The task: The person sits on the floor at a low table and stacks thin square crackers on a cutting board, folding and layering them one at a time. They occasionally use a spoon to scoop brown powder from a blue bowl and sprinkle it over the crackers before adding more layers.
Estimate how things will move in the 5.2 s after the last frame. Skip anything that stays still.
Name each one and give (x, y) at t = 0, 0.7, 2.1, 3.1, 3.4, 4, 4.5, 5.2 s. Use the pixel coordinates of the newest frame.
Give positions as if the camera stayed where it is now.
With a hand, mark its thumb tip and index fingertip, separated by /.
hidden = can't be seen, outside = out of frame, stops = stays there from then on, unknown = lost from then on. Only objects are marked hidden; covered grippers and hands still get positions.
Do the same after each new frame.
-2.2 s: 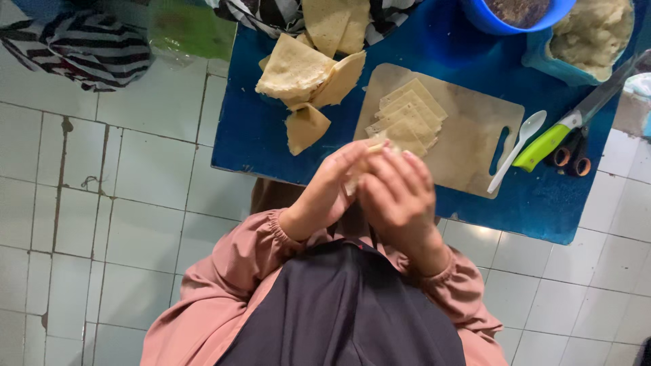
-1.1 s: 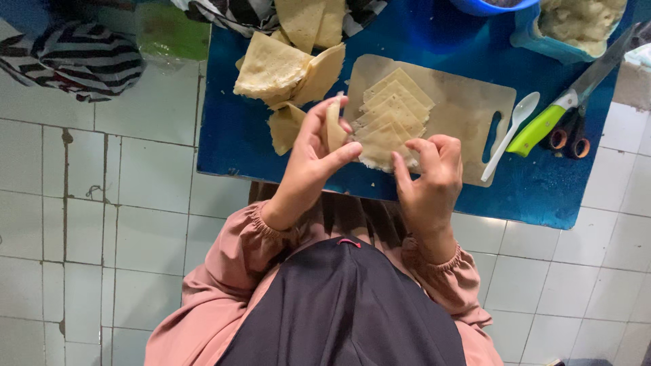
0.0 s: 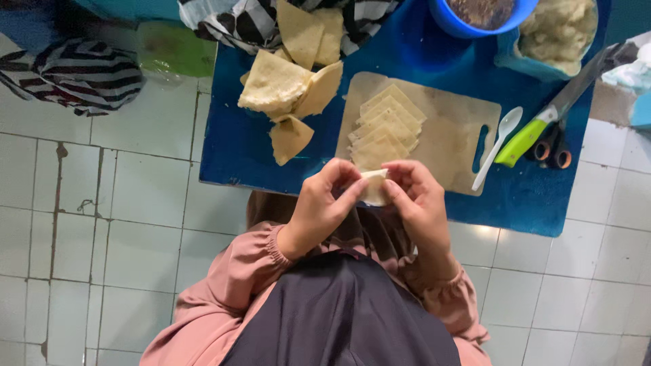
thin pale pastry wrapper: (374, 187) (373, 170) (386, 185) stops
left hand: (363, 183)/(357, 177) (358, 173)/(352, 155) (355, 186)/(348, 159) (353, 187)/(348, 160) (353, 188)/(348, 161) (351, 185)/(346, 158) (363, 197)/(370, 179) (362, 198)/(367, 178)
right hand: (386, 182)/(386, 167) (382, 174)/(390, 167) (540, 106)/(543, 95) (530, 114)/(538, 109) (534, 125)/(542, 106) (530, 123)/(556, 103) (410, 184)/(370, 166) (411, 183)/(374, 171)

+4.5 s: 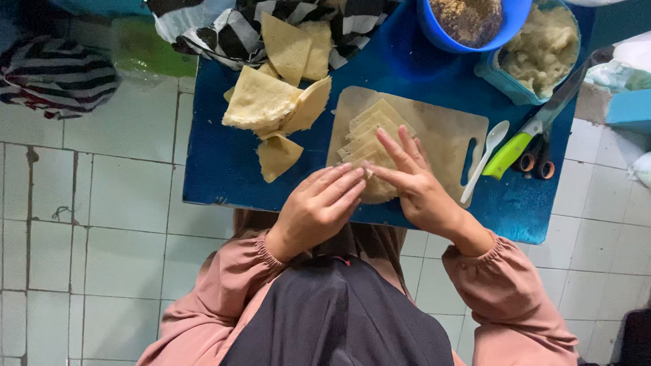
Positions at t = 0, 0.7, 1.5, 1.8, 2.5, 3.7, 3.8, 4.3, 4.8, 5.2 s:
left hand: (356, 199)/(363, 180) (355, 199)/(360, 179) (357, 174)/(364, 141) (363, 171)/(363, 132) (364, 174)/(364, 133) (364, 172)/(361, 130) (364, 173)/(363, 131) (366, 172)/(362, 130) (362, 173)/(360, 130) (354, 173)/(352, 132)
right hand: (404, 182)/(363, 166) (406, 181)/(368, 171) (411, 156)/(370, 145) (395, 165)/(370, 138) (432, 116)/(395, 91) (408, 164)/(367, 142) (411, 158)/(368, 135) (437, 128)/(417, 91) (417, 198)/(395, 164) (448, 199)/(470, 155)

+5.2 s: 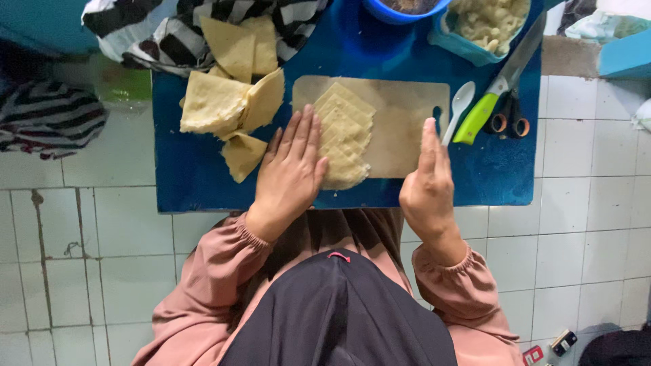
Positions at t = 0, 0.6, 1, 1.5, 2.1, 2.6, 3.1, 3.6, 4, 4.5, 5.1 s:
white plastic spoon: (457, 114) (457, 114) (457, 114) (457, 114) (457, 114) (457, 114) (445, 120) (471, 65) (456, 56) (458, 60) (462, 107)
blue bowl of brown powder: (407, 5) outside (397, 14) (392, 26) stops
thin pale pastry wrapper: (344, 171) (344, 171) (344, 171) (344, 171) (331, 164) (382, 155) (397, 154) (395, 152) (395, 149) (388, 146) (385, 146)
left hand: (323, 157)/(314, 116) (318, 163)/(298, 117) (310, 163)/(297, 118) (296, 164)/(291, 160) (304, 157)/(296, 155) (340, 166)/(332, 163) (366, 167)/(364, 164) (368, 172)/(368, 152) (368, 164)/(375, 150) (369, 160)/(366, 148) (364, 159)/(361, 151)
right hand: (421, 168)/(432, 119) (419, 24)/outside (410, 54)/(419, 32) (357, 174)/(364, 155) (358, 167)/(357, 135) (413, 151)/(420, 127) (443, 143)/(450, 146) (499, 70)/(490, 71) (475, 46)/(463, 47) (491, 50)/(475, 54) (504, 108)/(486, 107)

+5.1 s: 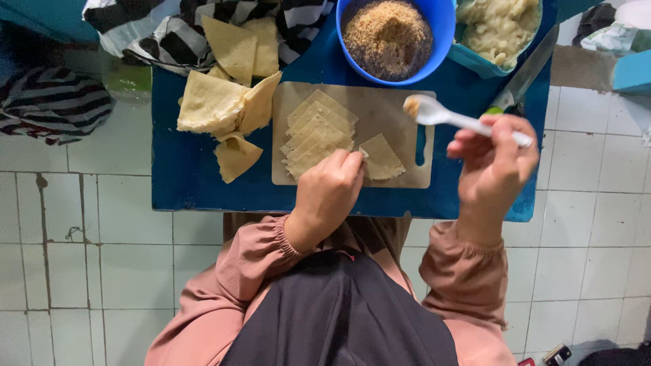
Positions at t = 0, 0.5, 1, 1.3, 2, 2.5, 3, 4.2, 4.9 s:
white plastic spoon: (464, 121) (415, 177) (439, 130) (403, 31) (400, 25) stops
thin pale pastry wrapper: (380, 159) (380, 159) (382, 159) (383, 160) (379, 158) (380, 153) (375, 155) (380, 146) (372, 144)
left hand: (361, 167)/(359, 159) (361, 169)/(360, 161) (361, 177)/(366, 163) (359, 175)/(365, 168) (363, 175)/(363, 168) (369, 175)/(380, 153) (359, 179)/(360, 171) (365, 146)/(367, 143) (361, 145)/(345, 135)
right hand: (506, 124)/(488, 122) (439, 191)/(431, 181) (460, 150)/(459, 143) (426, 41)/(444, 29) (398, 164)/(397, 157) (382, 170)/(389, 156) (384, 171)/(385, 166) (385, 160)/(387, 154) (381, 152)/(378, 142)

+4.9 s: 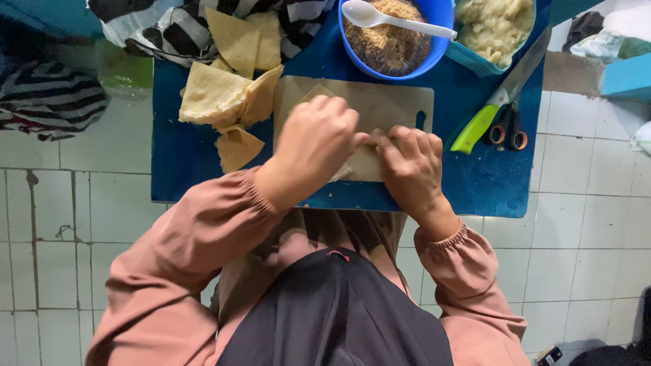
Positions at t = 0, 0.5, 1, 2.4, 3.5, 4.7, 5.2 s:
white plastic spoon: (399, 21) (399, 21) (399, 21) (397, 22) (464, 35) (474, 54) (427, 166)
thin pale pastry wrapper: (341, 171) (341, 171) (341, 171) (388, 160) (384, 161) (381, 159) (377, 159)
left hand: (360, 140)/(344, 131) (284, 166)/(274, 161) (298, 146)/(292, 143) (368, 166)/(359, 159) (362, 165)/(368, 144) (361, 164)/(364, 142) (359, 165)/(360, 141)

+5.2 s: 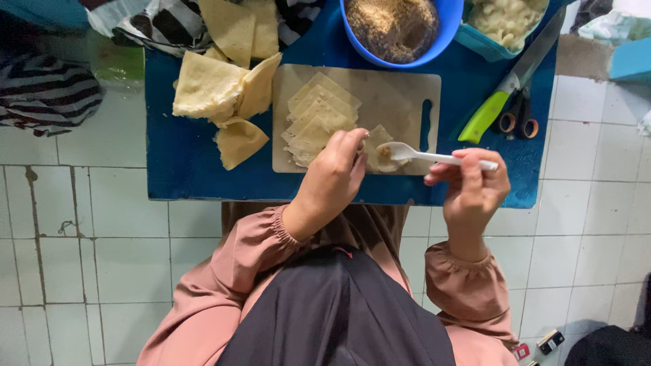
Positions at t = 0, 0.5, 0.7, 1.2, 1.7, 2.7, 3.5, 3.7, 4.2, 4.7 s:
white plastic spoon: (435, 158) (410, 180) (463, 87) (433, 6) stops
thin pale pastry wrapper: (384, 150) (384, 150) (389, 151) (390, 152) (388, 153) (381, 144) (378, 141) (381, 138) (385, 140) (377, 133)
left hand: (364, 157)/(365, 132) (367, 158)/(369, 132) (370, 155)/(372, 136) (375, 158)/(370, 151) (372, 162)/(369, 152) (366, 172)/(368, 161) (360, 154)/(361, 148) (365, 143)/(365, 137) (371, 148)/(384, 119) (340, 135)/(338, 105)
right hand: (473, 156)/(462, 154) (429, 204)/(428, 197) (474, 115)/(489, 113) (452, 83)/(463, 87) (408, 153)/(413, 146) (391, 160)/(391, 156) (386, 153)/(389, 147) (388, 156)/(390, 145) (389, 157)/(389, 143) (389, 150)/(384, 127)

